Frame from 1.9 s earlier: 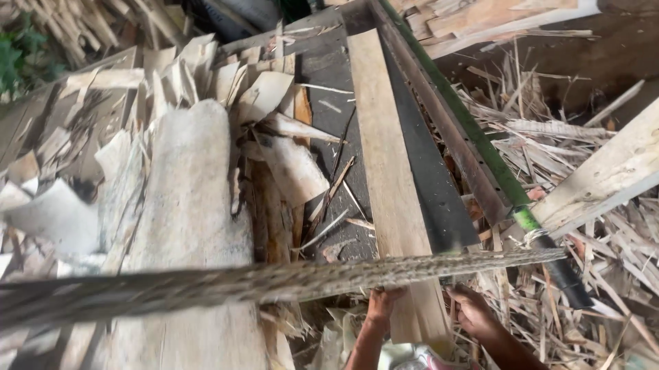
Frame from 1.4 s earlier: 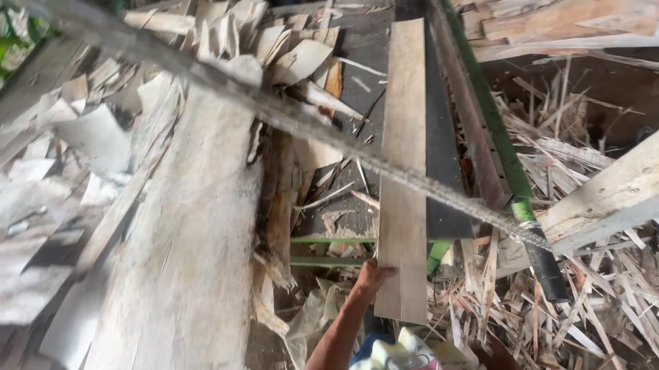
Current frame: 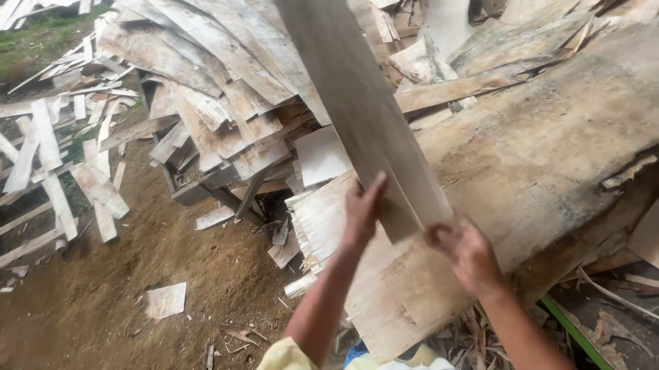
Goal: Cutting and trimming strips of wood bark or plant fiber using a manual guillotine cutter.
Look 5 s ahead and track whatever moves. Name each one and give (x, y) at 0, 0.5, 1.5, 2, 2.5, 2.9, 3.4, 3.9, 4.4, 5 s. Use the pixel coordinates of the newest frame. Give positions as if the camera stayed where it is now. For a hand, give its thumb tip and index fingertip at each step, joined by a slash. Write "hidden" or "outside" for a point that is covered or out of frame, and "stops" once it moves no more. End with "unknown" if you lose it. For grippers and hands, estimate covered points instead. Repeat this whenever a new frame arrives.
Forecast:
long pale trimmed veneer strip: (355, 103) (301, 41) (301, 41) (301, 41) (301, 41) (301, 41) (301, 41) (301, 41) (301, 41) hidden
narrow orange-brown veneer strip: (468, 86) (468, 86) (468, 86) (468, 86) (468, 86) (508, 139) (563, 228) (594, 307) outside outside
thin curled bark strip: hidden hidden hidden hidden hidden (395, 155) (460, 138) (464, 144) (447, 116) (447, 116)
left hand: (379, 181)/(377, 180) (402, 270)/(394, 251) (426, 266)/(415, 246) (422, 237)/(408, 220) (415, 234)/(402, 217) (411, 232)/(398, 215) (450, 235)/(433, 215) (487, 163)/(491, 167) (531, 202)/(519, 188) outside
right hand: (441, 235)/(440, 221) (434, 318)/(429, 308) (472, 308)/(475, 292) (408, 177)/(412, 167) (396, 135)/(398, 130) (455, 192)/(456, 191) (561, 301)/(557, 294) outside outside outside

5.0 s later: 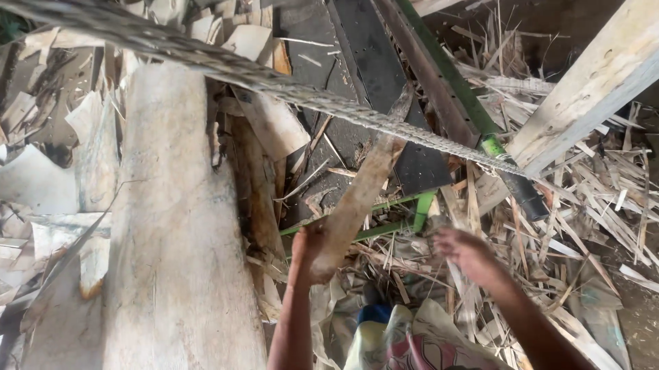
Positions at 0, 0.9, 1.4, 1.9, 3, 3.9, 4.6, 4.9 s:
narrow orange-brown veneer strip: (360, 195) (352, 163) (332, 151) (353, 157) (388, 143) (356, 156) (359, 147) (350, 153)
green guillotine blade lever with black handle: (443, 77) (441, 91) (442, 95) (448, 100) (433, 91) (440, 94) (443, 103) (439, 104)
left hand: (317, 229)/(327, 217) (351, 174)/(359, 179) (343, 158)/(335, 157) (363, 164)/(358, 164) (387, 162)/(369, 158) (284, 186)/(290, 193) (368, 163)/(360, 133) (359, 163)/(362, 136)
right hand: (450, 238)/(436, 231) (502, 198)/(508, 168) (497, 193)/(499, 176) (504, 189)/(507, 170) (498, 199)/(501, 181) (495, 193)/(497, 184) (491, 199)/(498, 179) (495, 200)/(499, 184)

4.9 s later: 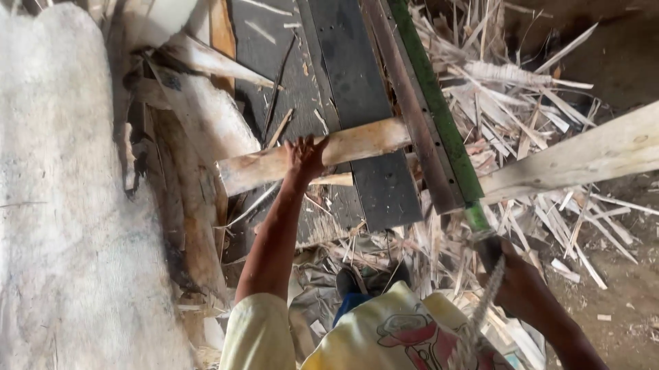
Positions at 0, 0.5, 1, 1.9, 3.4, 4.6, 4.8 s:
narrow orange-brown veneer strip: (314, 154) (314, 154) (318, 167) (373, 181) (384, 107) (365, 154) (367, 162)
green guillotine blade lever with black handle: (432, 108) (416, 98) (466, 67) (464, 81) (421, 85) (459, 93) (444, 84)
left hand: (324, 168)/(331, 132) (321, 172)/(322, 133) (312, 159)/(311, 152) (397, 253)/(388, 235) (389, 159)/(368, 141) (380, 227)/(376, 215) (378, 231)/(374, 219)
right hand: (480, 271)/(488, 246) (452, 253)/(453, 230) (477, 251)/(488, 231) (478, 263)/(483, 232) (448, 247)/(456, 227) (477, 260)/(471, 237) (466, 258)/(430, 239)

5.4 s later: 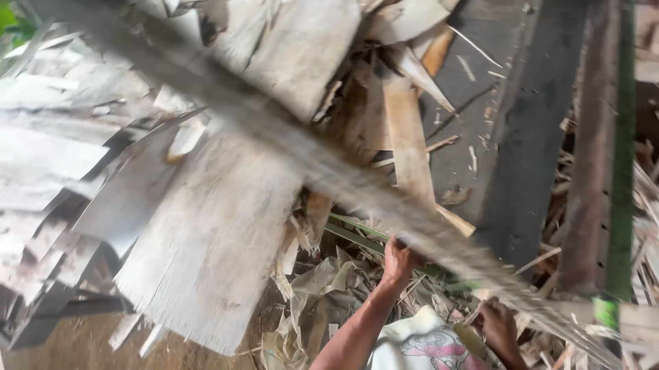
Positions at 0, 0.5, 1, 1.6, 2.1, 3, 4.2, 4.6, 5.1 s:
narrow orange-brown veneer strip: (410, 159) (228, 59) hidden hidden hidden hidden hidden hidden hidden
green guillotine blade lever with black handle: (613, 154) (613, 154) (613, 154) (613, 154) (613, 154) (613, 154) (613, 154) (613, 154) (646, 181)
wide stained veneer piece with jagged end: (398, 111) (398, 111) (398, 111) (398, 111) (398, 111) (391, 96) (450, 250) (500, 235) (531, 212)
thin wood sliver: hidden (503, 250) (487, 242) (424, 219) hidden hidden hidden hidden hidden
left hand: (420, 241)/(415, 233) (262, 123)/(233, 125) (383, 260)/(380, 249) (354, 263)/(349, 250) (337, 238)/(334, 229) (343, 238)/(342, 234) (428, 274)/(431, 263) (472, 251)/(470, 246) (501, 234)/(496, 226)
right hand: (480, 304)/(479, 307) (443, 303)/(442, 300) (422, 306)/(422, 307) (397, 296)/(398, 301) (409, 207)/(410, 203) (412, 141)/(416, 138) (477, 308)/(474, 304) outside/(597, 345) (582, 367)/(608, 349)

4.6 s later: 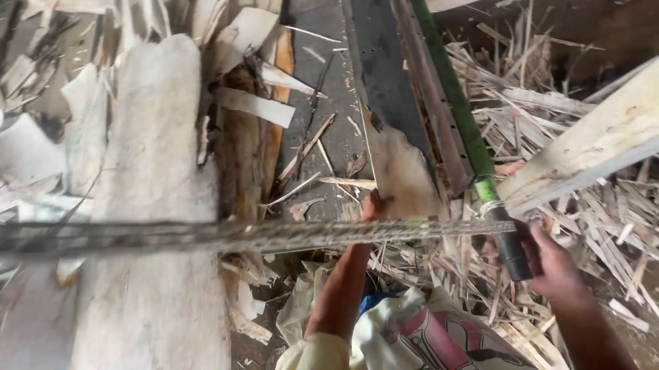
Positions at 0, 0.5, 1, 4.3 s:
green guillotine blade lever with black handle: (445, 87) (447, 95) (433, 117) (435, 94)
wide stained veneer piece with jagged end: (399, 175) (408, 138) (396, 137) hidden
left hand: (392, 199)/(390, 195) (405, 172)/(400, 167) (399, 174)/(395, 171) (338, 241)/(336, 231)
right hand: (525, 233)/(492, 223) (489, 247)/(501, 221) (474, 262)/(488, 234) (486, 189)/(481, 203)

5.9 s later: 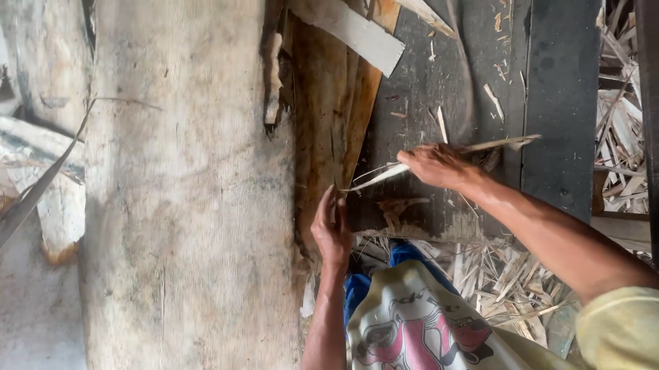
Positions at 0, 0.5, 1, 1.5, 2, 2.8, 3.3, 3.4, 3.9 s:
bunch of thin wood scraps: (443, 156) (461, 190) (485, 236) (486, 187) hidden hidden hidden hidden hidden
pointed triangular veneer scrap: (424, 12) (424, 12) (424, 12) (424, 12) (424, 12) (424, 12) (424, 12) (424, 12) outside
left hand: (342, 200)/(332, 186) (343, 184)/(328, 166) (383, 127)/(392, 125) (330, 134)/(334, 137) (344, 150)/(332, 124) (350, 145)/(329, 127) (346, 145)/(325, 126) stops

